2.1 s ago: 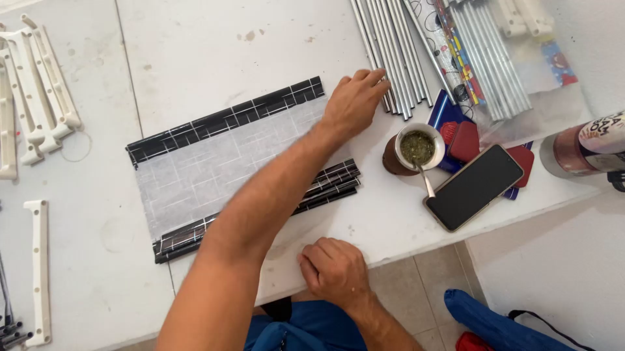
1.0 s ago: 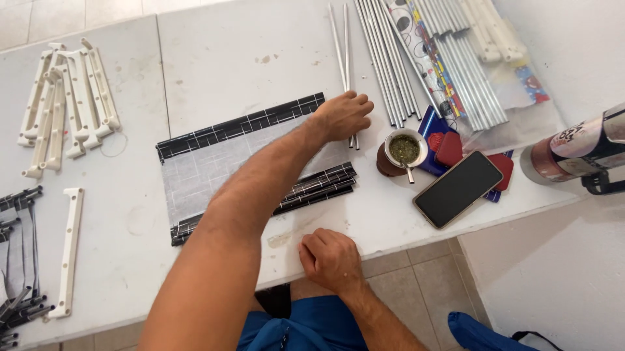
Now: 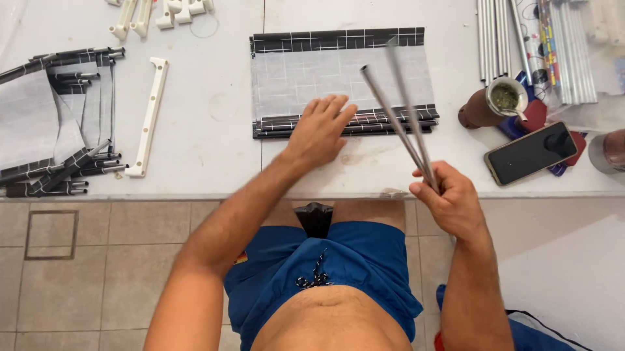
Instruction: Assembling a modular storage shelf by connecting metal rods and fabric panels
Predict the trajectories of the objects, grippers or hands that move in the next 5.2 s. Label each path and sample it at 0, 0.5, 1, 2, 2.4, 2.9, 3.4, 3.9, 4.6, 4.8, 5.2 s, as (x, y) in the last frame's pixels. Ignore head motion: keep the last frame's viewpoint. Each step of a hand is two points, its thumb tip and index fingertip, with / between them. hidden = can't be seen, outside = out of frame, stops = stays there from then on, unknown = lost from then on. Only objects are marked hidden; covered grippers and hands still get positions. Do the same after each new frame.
black grid-patterned fabric panel with grey backing: (342, 82) (321, 81) (319, 80) (329, 96) (321, 110) (311, 112) (305, 122) (294, 112) (287, 107) stops
stack of black and grey fabric panels: (356, 131) (299, 116) (337, 65) stops
silver metal rod: (407, 143) (442, 196) (454, 221) (440, 213) (380, 190) (385, 191) (290, 159) (267, 149) (344, 202) stops
silver metal rod: (417, 135) (458, 182) (459, 208) (418, 186) (378, 160) (400, 180) (360, 171) (399, 185) (447, 203) (450, 203) (453, 205)
left hand: (343, 139)/(356, 107) (317, 140)/(326, 126) (366, 162)/(363, 155) (366, 172)/(369, 172) (369, 178)/(369, 177) (364, 179)/(370, 184) (369, 190)/(369, 191) (348, 209)/(334, 198) (369, 126)/(377, 124) (367, 123)/(379, 119) (363, 122)/(376, 121)
right hand: (412, 185)/(416, 174) (455, 210)/(450, 214) (462, 232)/(464, 232) (429, 210)/(433, 205) (385, 190)/(389, 185) (420, 213)/(420, 210) (383, 200)/(384, 193) (420, 201)/(416, 195) (455, 211)/(453, 205) stops

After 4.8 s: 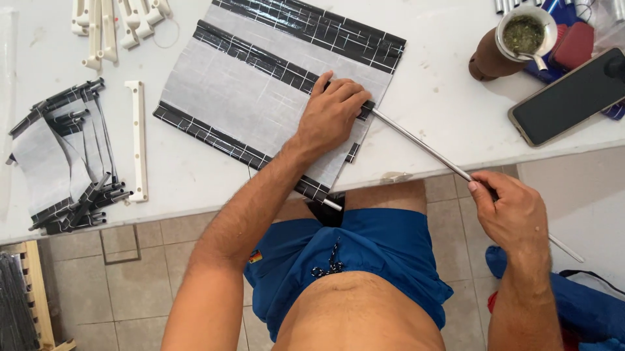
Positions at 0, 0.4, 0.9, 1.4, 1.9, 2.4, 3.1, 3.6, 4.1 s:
silver metal rod: (469, 178) (473, 181) (467, 176) (394, 117) (387, 104) (378, 94) (366, 55) stops
white plastic connector bar: hidden hidden hidden hidden hidden hidden hidden outside (274, 123)
left hand: (355, 105)/(367, 98) (350, 105)/(364, 101) (353, 106)/(366, 104) (375, 105)/(375, 103) (360, 98)/(363, 101) (361, 86)/(366, 97) (333, 11)/outside (156, 6)/(155, 10) (190, 85)/(216, 80)
right hand: (475, 184)/(473, 176) (479, 185)/(477, 178) (467, 177)/(466, 169) (394, 123)/(401, 95) (397, 114)/(394, 97) (379, 98)/(381, 91) (394, 112)/(404, 94) (401, 116)/(408, 101) (341, 164)/(363, 108)

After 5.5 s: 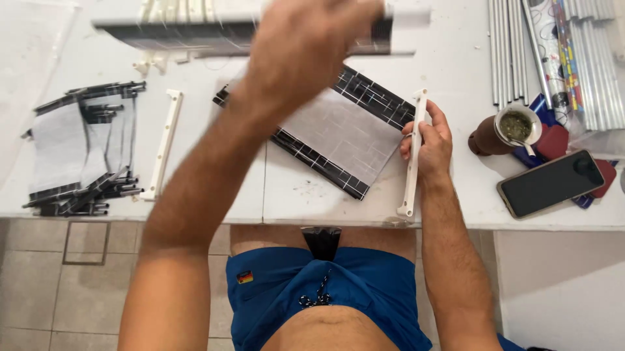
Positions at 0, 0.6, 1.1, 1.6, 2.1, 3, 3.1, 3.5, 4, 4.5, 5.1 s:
black grid-patterned fabric panel with grey backing: (239, 37) (292, 138) stops
silver metal rod: (395, 54) (394, 92) (393, 110) stops
silver metal rod: (410, 18) (381, 198) stops
white plastic connector bar: (414, 154) (399, 159) (402, 152) stops
brown mate cup with metal straw: (505, 132) (505, 132) (505, 135) (454, 212) (395, 298) (471, 225) (536, 218) outside outside stops
black smartphone: (551, 183) (551, 183) (551, 183) (551, 183) (551, 183) (551, 183) (551, 183) (551, 183) (551, 183) (544, 166) (515, 169)
left hand: (346, 6)/(380, 6) (374, 204)/(379, 191) (365, 203)/(369, 192) (366, 204)/(368, 194) (362, 202)/(365, 192) (367, 203)/(371, 191) stops
right hand: (422, 126)/(424, 99) (395, 132)/(415, 104) (490, 150)/(558, 104) (418, 240)/(528, 174) (394, 324)/(470, 259) (432, 255)/(539, 183) (510, 224)/(609, 195) outside (530, 187)/(591, 192) (512, 163)/(585, 157) (516, 163)/(532, 161)

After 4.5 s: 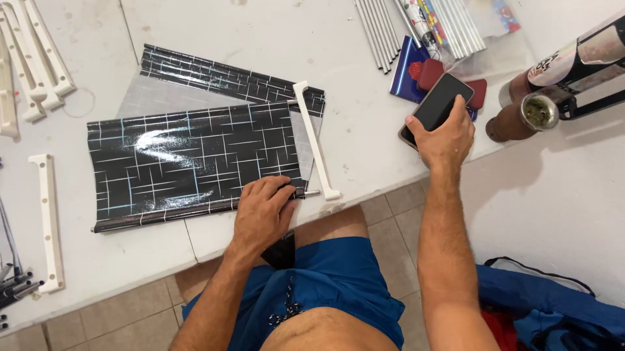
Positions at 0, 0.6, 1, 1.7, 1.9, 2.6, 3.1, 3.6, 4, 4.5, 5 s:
white plastic connector bar: (313, 141) (313, 141) (313, 141) (313, 141) (313, 141) (313, 141) (343, 139) (318, 138) (322, 155) (301, 157) (285, 159)
black smartphone: (436, 110) (416, 120) (370, 80) (319, 6) outside (275, 12) stops
left hand: (295, 201)/(294, 189) (295, 200)/(293, 188) (292, 199)/(290, 188) (290, 197)/(290, 186) (290, 191)/(289, 182) (291, 200)/(289, 189) (275, 114)/(275, 105) (269, 107)/(268, 101) stops
right hand: (409, 118)/(460, 94) (412, 117)/(424, 110) (402, 83)/(361, 71) (360, 2)/(308, 1) outside (316, 98)/(319, 101) (339, 114)/(338, 90) (317, 108)/(312, 87) (319, 125)/(310, 97) (313, 118)/(309, 95) (307, 121)/(306, 96)

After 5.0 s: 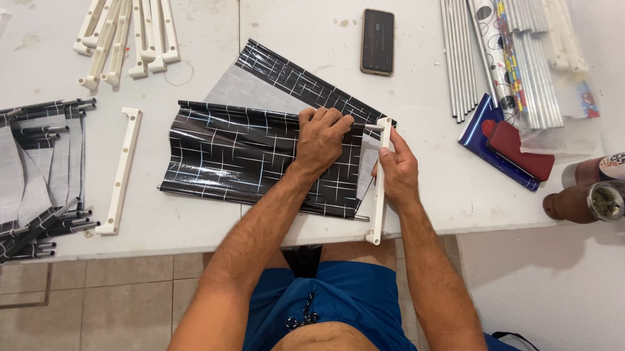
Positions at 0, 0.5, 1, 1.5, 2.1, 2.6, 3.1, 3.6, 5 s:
silver metal rod: (371, 127) (366, 124) (361, 119) hidden hidden hidden hidden hidden hidden
white plastic connector bar: (381, 180) (373, 170) (356, 166) stops
black smartphone: (378, 42) (378, 42) (373, 35) (325, 69) (348, 72) (345, 70) (344, 70) (344, 70) (352, 78)
left hand: (349, 124)/(351, 123) (348, 121)/(349, 123) (341, 114)/(344, 101) (322, 94)/(329, 84) (317, 91)/(327, 83) (315, 91)/(326, 82) (314, 91)/(325, 82) (315, 91)/(325, 81) (321, 95)/(332, 86)
right hand: (383, 148)/(387, 125) (373, 144)/(377, 121) (353, 61)/(397, 26) (327, 121)/(376, 63) (379, 95)/(350, 88) (366, 90)/(344, 79) (359, 94)/(342, 83) (357, 96)/(343, 84) (357, 85)/(357, 68)

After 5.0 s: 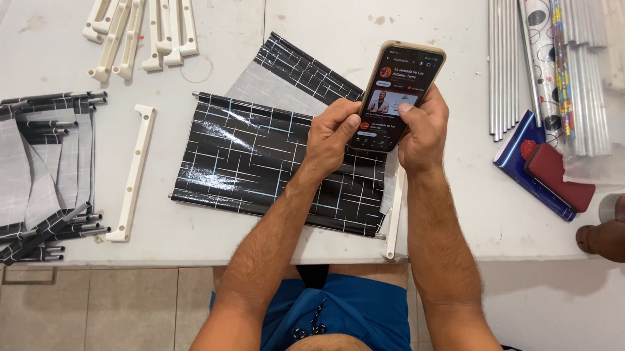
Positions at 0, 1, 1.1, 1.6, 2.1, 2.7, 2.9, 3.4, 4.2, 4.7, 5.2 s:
black smartphone: (394, 97) (387, 93) (388, 93) (388, 93) (390, 94) (390, 92) (390, 92) (392, 93) (389, 92) (384, 90) (413, 51)
left hand: (358, 115)/(370, 105) (353, 110)/(366, 100) (353, 109)/(366, 100) (352, 109)/(365, 101) (355, 111)/(367, 101) (354, 111)/(365, 101) (355, 111)/(366, 100) (357, 114)/(368, 102) (354, 112)/(364, 101) (348, 107)/(358, 95) (341, 102)/(345, 88)
right hand: (401, 107)/(401, 87) (398, 121)/(385, 102) (397, 122)/(383, 106) (380, 140)/(378, 115) (392, 118)/(383, 107) (392, 112)/(383, 108) (399, 106)/(384, 106) (398, 109)/(383, 107) (407, 108)/(380, 116) (411, 106)/(381, 105) (434, 60)/(401, 53)

